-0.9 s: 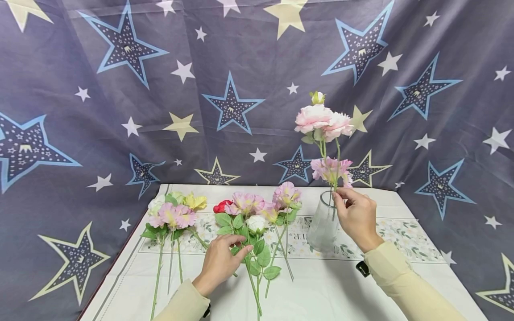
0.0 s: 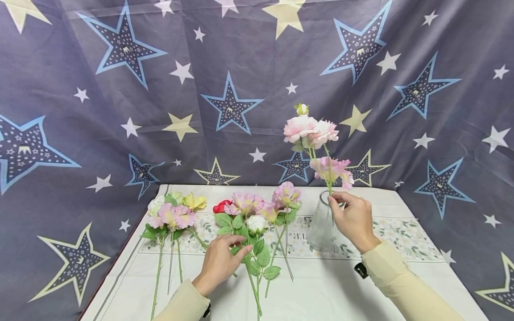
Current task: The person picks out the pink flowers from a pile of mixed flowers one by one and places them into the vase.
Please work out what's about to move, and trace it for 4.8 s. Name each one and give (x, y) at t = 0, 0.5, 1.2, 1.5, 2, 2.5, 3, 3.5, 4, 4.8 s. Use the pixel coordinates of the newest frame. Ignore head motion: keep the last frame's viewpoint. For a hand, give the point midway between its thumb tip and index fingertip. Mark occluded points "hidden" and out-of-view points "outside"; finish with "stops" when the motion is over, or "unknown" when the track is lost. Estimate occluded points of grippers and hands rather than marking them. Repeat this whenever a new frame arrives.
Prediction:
pale pink peony stem with bud: (309, 136) (296, 159) (324, 170) stops
left hand: (244, 242) (244, 242) (244, 243) (242, 243) (234, 242) (209, 240) (173, 242) (167, 251) (169, 252) (171, 246)
right hand: (323, 196) (323, 198) (326, 209) (322, 217) (315, 227) (310, 233) stops

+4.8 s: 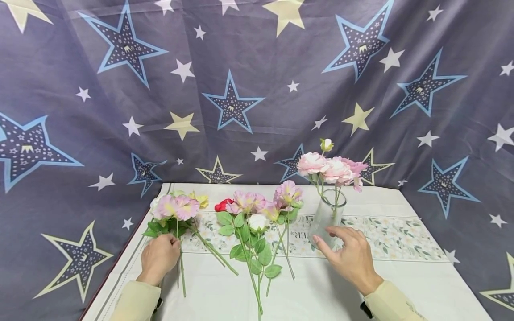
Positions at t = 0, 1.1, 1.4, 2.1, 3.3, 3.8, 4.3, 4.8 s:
pink and yellow iris stem: (177, 210) (203, 193) (211, 191) (237, 186) (279, 189) (291, 191) (291, 193) (295, 193)
left hand: (173, 244) (203, 227) (211, 225) (235, 222) (272, 222) (282, 223) (281, 226) (285, 223)
right hand: (314, 233) (314, 234) (314, 233) (312, 234) (295, 232) (283, 231) stops

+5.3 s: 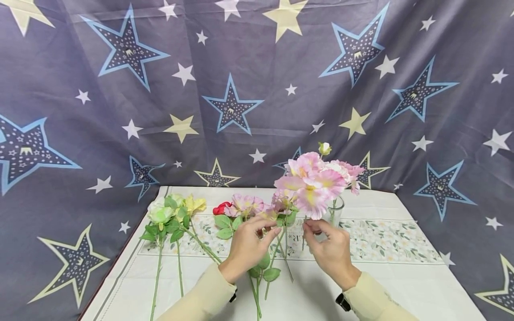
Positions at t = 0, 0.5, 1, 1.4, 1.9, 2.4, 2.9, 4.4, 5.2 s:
pink and yellow iris stem: (311, 187) (330, 176) (345, 167) (363, 159) (382, 149) (383, 147) (377, 157) (358, 171) (370, 180)
left hand: (273, 226) (259, 228) (244, 229) (237, 231) (234, 234) stops
right hand: (298, 225) (311, 214) (322, 203) (333, 196) (347, 185) (346, 181) (343, 187) (333, 202) (338, 202)

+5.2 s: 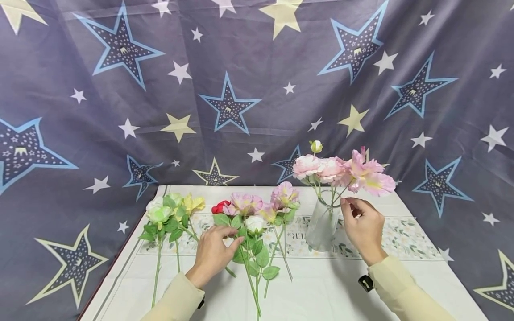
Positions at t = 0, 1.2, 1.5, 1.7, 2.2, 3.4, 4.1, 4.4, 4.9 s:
pink and yellow iris stem: (244, 206) (244, 206) (244, 206) (244, 206) (244, 206) (243, 204) (244, 184) (247, 180) (256, 182)
left hand: (235, 234) (235, 241) (238, 240) (240, 239) (239, 241) (236, 242) (240, 226) (243, 223) (248, 225)
right hand: (337, 199) (319, 236) (311, 242) (305, 247) (300, 252) stops

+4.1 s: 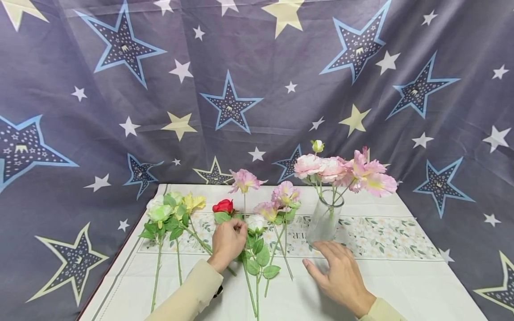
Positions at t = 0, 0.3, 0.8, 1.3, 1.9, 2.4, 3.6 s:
pink and yellow iris stem: (245, 183) (248, 179) (258, 181) (266, 185) (287, 195) (297, 201) (315, 206)
left hand: (241, 225) (243, 222) (249, 224) (257, 227) (272, 233) (281, 236) (281, 237)
right hand: (301, 250) (301, 250) (300, 248) (300, 244) (294, 232) (286, 225) (300, 222)

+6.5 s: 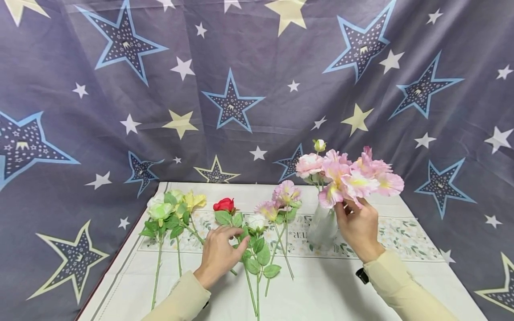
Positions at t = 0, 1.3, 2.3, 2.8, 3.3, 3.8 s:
pink and yellow iris stem: (347, 183) (335, 194) stops
left hand: (242, 233) (242, 234) (244, 234) (247, 234) (257, 233) (266, 231)
right hand: (331, 197) (328, 213) (319, 232) (309, 245) (310, 252) (310, 254)

